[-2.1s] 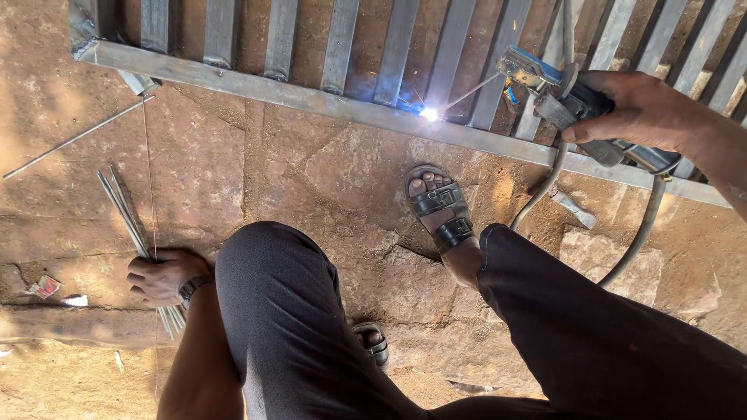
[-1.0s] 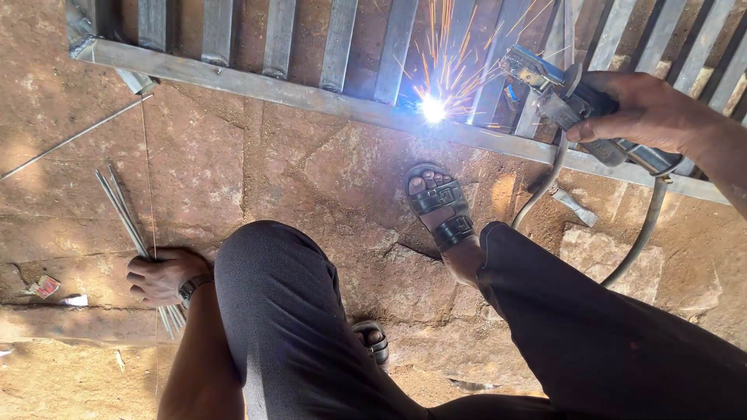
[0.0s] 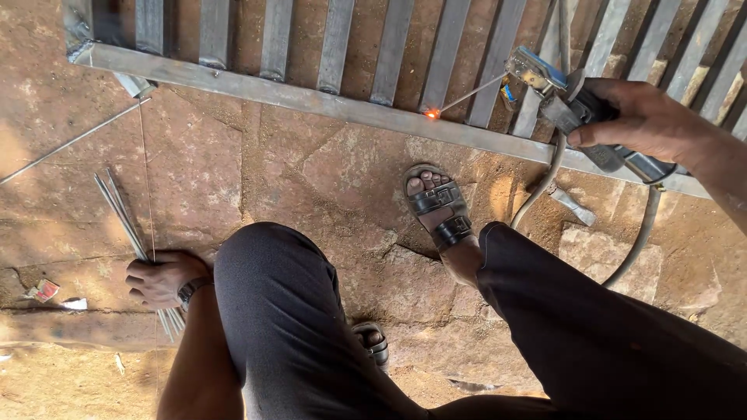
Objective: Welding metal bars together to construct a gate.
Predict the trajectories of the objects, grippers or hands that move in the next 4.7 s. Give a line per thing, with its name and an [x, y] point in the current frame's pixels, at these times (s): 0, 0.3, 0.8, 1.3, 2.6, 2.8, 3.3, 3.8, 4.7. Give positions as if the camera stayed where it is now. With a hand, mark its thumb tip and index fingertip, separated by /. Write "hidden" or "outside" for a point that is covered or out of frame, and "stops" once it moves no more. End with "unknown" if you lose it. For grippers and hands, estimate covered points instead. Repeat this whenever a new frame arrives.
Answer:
black and blue welding electrode holder with rod: [582, 108] [577, 111] [575, 108] [585, 110] [575, 113] [581, 109] [578, 119] [577, 118] [602, 127]
right hand: [574, 145]/[581, 112] [569, 146]/[576, 119] [565, 145]/[579, 118] [576, 147]/[585, 120] [563, 149]/[572, 124] [571, 145]/[569, 118] [569, 156]/[575, 123] [563, 149]/[557, 117] [589, 167]/[601, 146]

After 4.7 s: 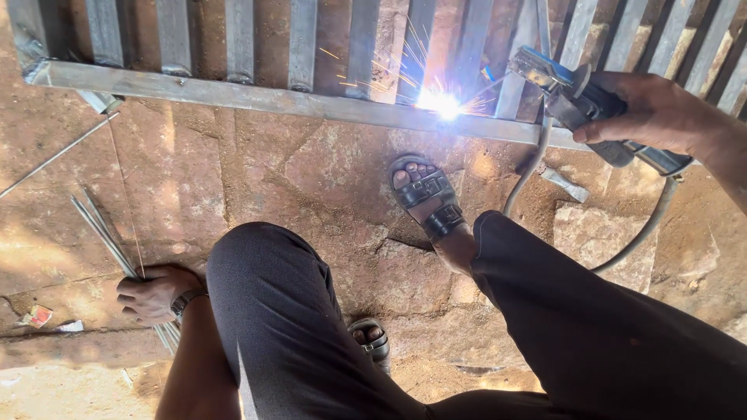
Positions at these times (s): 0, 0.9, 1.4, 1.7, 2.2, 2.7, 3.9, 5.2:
black and blue welding electrode holder with rod: [588, 100] [594, 88] [597, 98] [593, 101] [593, 100] [600, 98] [591, 109] [590, 115]
right hand: [578, 142]/[588, 120] [590, 127]/[591, 101] [591, 137]/[591, 110] [585, 140]/[587, 114] [582, 138]/[587, 115] [592, 135]/[593, 106] [591, 156]/[592, 119] [586, 155]/[596, 132]

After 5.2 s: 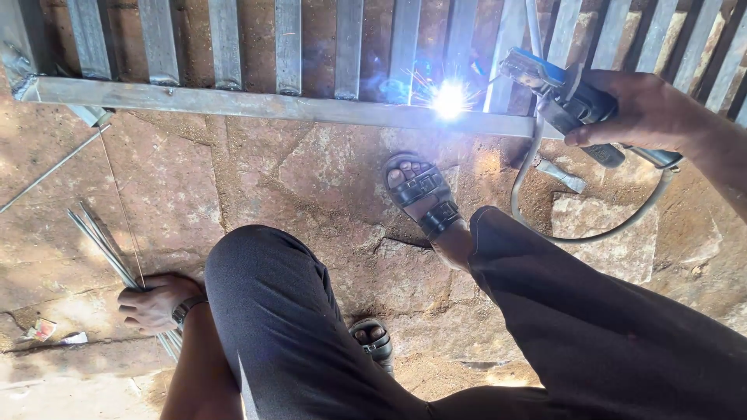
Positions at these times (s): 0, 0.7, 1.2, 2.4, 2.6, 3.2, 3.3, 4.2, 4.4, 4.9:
right hand: [579, 141]/[589, 118] [579, 140]/[579, 109] [577, 146]/[583, 121] [581, 132]/[579, 106] [579, 143]/[582, 113] stops

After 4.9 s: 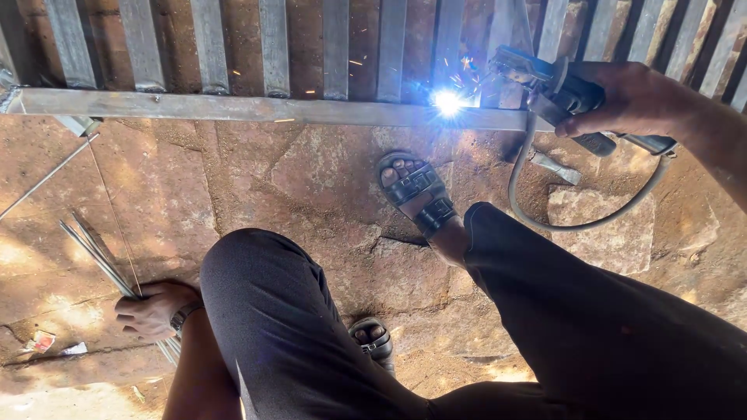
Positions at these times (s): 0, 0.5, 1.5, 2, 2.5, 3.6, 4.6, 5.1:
black and blue welding electrode holder with rod: [571, 93] [576, 93] [567, 99] [576, 95] [566, 102] [595, 103] [594, 97] [605, 94]
right hand: [565, 136]/[571, 106] [569, 135]/[577, 111] [564, 140]/[563, 110] [569, 140]/[574, 108] [562, 144]/[563, 110] [590, 144]/[594, 118] [587, 137]/[589, 108] [600, 136]/[601, 109]

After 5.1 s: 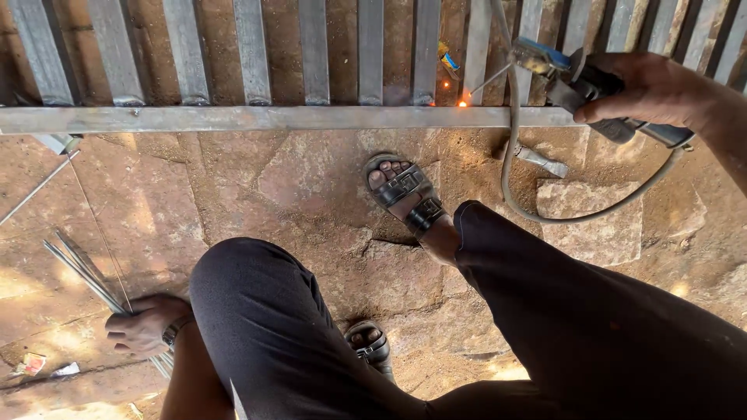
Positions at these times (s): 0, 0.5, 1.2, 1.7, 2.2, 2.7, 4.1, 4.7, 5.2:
black and blue welding electrode holder with rod: [587, 83] [579, 92] [577, 90] [575, 88] [585, 90] [578, 94] [578, 96] [581, 81] [582, 92]
right hand: [584, 125]/[585, 98] [573, 128]/[573, 105] [574, 125]/[571, 96] [574, 123]/[562, 90] [580, 129]/[575, 103] [576, 129]/[571, 104] [574, 132]/[569, 103] [578, 116]/[568, 86] [575, 129]/[571, 93]

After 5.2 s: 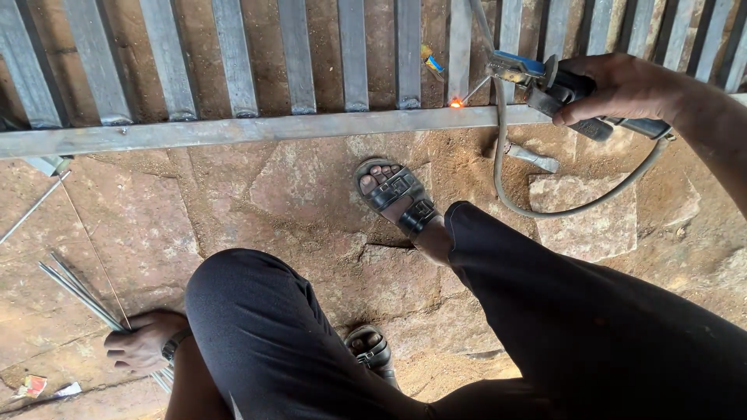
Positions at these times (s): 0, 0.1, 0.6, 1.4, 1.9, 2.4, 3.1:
right hand: [559, 125]/[553, 90] [559, 125]/[556, 92] [556, 126]/[550, 98] [561, 122]/[555, 94] [560, 128]/[553, 95] [557, 128]/[556, 97] [571, 121]/[568, 94]

